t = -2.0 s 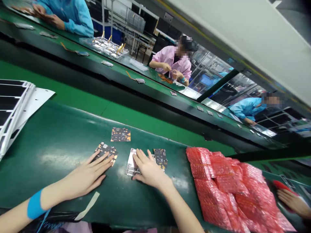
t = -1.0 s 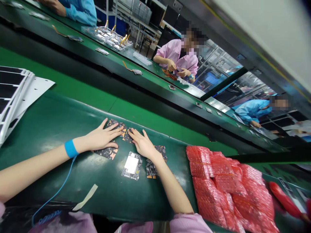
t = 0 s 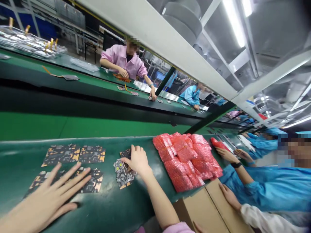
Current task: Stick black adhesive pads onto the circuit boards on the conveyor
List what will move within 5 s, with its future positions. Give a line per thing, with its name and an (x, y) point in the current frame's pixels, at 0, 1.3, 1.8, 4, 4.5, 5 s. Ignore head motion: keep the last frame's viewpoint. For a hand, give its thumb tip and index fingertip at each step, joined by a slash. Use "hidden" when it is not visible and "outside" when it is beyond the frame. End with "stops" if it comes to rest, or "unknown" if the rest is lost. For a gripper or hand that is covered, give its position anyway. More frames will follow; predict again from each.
black adhesive pad sheet: hidden hidden hidden hidden (112, 185) (141, 197)
dark circuit board: (90, 181) (90, 173) stops
dark circuit board: (124, 172) (141, 155) (139, 152) stops
dark circuit board: (126, 155) (120, 151) (117, 152) stops
dark circuit board: hidden (126, 180) (128, 180) (133, 168) stops
left hand: (81, 207)/(90, 180) (121, 161)/(124, 152) (124, 173)/(131, 168) unknown
right hand: (119, 158)/(127, 147) (149, 146)/(143, 145) (142, 188)/(134, 182) unknown

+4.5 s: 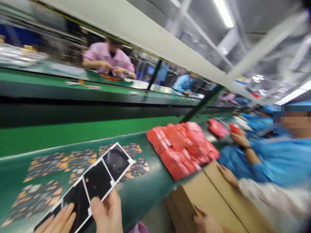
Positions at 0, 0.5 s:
black adhesive pad sheet: (90, 189) (122, 194)
right hand: (96, 201)/(98, 182) (152, 187)/(152, 173)

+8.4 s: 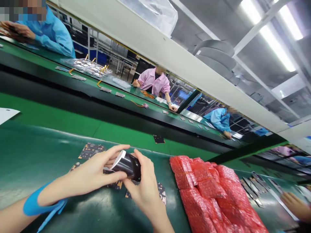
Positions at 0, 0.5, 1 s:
black adhesive pad sheet: (124, 166) (127, 174) (123, 178)
left hand: (126, 171)/(132, 148) (129, 173)/(132, 165) (127, 166)/(132, 169)
right hand: (122, 176)/(132, 152) (135, 172)/(136, 179) (134, 173)/(135, 176)

